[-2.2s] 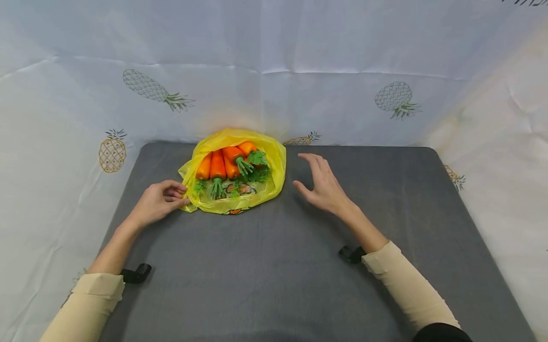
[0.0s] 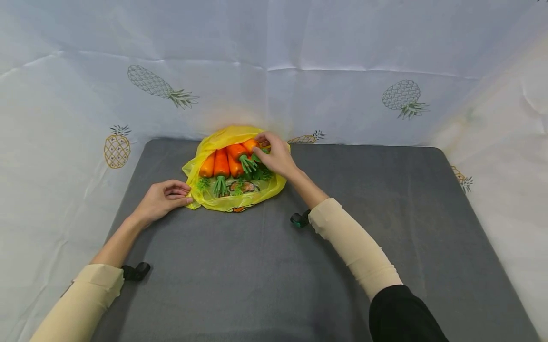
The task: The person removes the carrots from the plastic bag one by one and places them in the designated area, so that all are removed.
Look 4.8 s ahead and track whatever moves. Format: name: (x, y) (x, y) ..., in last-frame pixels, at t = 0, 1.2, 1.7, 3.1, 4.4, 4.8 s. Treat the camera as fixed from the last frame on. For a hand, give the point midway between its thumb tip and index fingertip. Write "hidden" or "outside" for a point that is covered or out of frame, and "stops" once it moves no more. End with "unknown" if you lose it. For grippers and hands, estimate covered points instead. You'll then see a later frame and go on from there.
orange carrot with broad leaves: (251, 145) (255, 145) (266, 151) (312, 155) (308, 161) (308, 160)
right hand: (252, 143) (256, 143) (272, 152) (319, 160) (312, 168) (314, 164)

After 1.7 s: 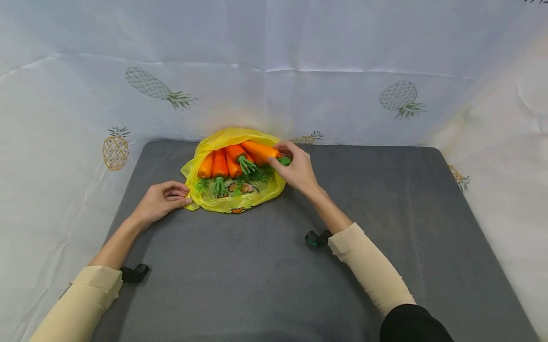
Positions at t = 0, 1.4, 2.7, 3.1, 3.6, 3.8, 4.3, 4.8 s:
orange carrot with broad leaves: (264, 152) (310, 156) (306, 162) stops
right hand: (270, 152) (318, 160) (311, 168) (313, 164) (301, 158) (293, 156) (272, 152) (255, 151)

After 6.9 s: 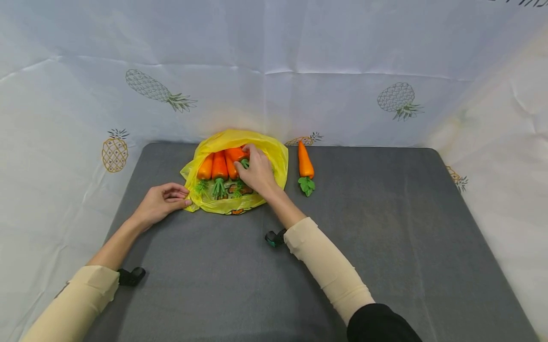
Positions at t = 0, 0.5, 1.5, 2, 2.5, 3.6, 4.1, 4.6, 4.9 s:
red-orange carrot with green stalks: (237, 154) (240, 159) (266, 161) (303, 154) (318, 158) (319, 162) stops
right hand: (236, 156) (242, 164) (275, 172) (310, 164) (325, 165) (325, 170) (326, 168) (316, 161) (301, 159)

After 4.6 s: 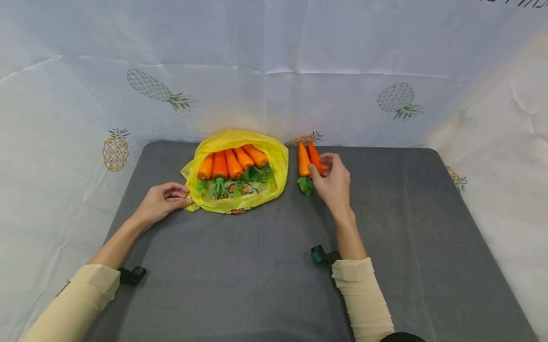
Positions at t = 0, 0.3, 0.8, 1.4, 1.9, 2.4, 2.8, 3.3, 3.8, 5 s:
orange carrot with leafy top: (257, 157) (257, 157) (257, 157) (257, 157) (257, 156) (258, 157) (258, 156) (259, 156) (261, 157) (301, 157)
right hand: (316, 161) (301, 158) (276, 155) (261, 156) (257, 156) (257, 156) (258, 157) (261, 157) (266, 158) (316, 161)

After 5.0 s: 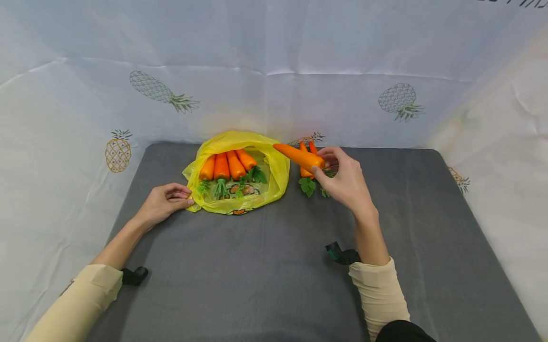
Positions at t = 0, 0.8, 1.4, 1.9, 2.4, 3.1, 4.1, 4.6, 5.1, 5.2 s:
orange carrot with leafy top: (302, 158) (343, 155) (342, 162) (338, 162) stops
right hand: (317, 162) (358, 161) (353, 166) (349, 168) (344, 170) (348, 165) (300, 146) (265, 152) (245, 161) (243, 162)

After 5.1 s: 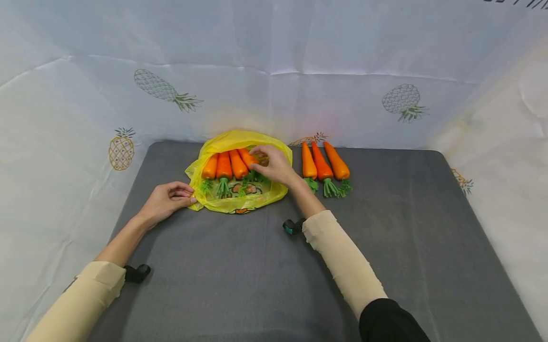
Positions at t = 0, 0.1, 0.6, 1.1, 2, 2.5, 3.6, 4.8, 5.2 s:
orange carrot with leafy top: (250, 160) (250, 160) (250, 160) (253, 158) (260, 168) (275, 169) (348, 154) (354, 165) (355, 165)
right hand: (248, 160) (246, 161) (243, 163) (246, 160) (258, 180) (274, 183) (348, 165) (356, 171) (356, 172)

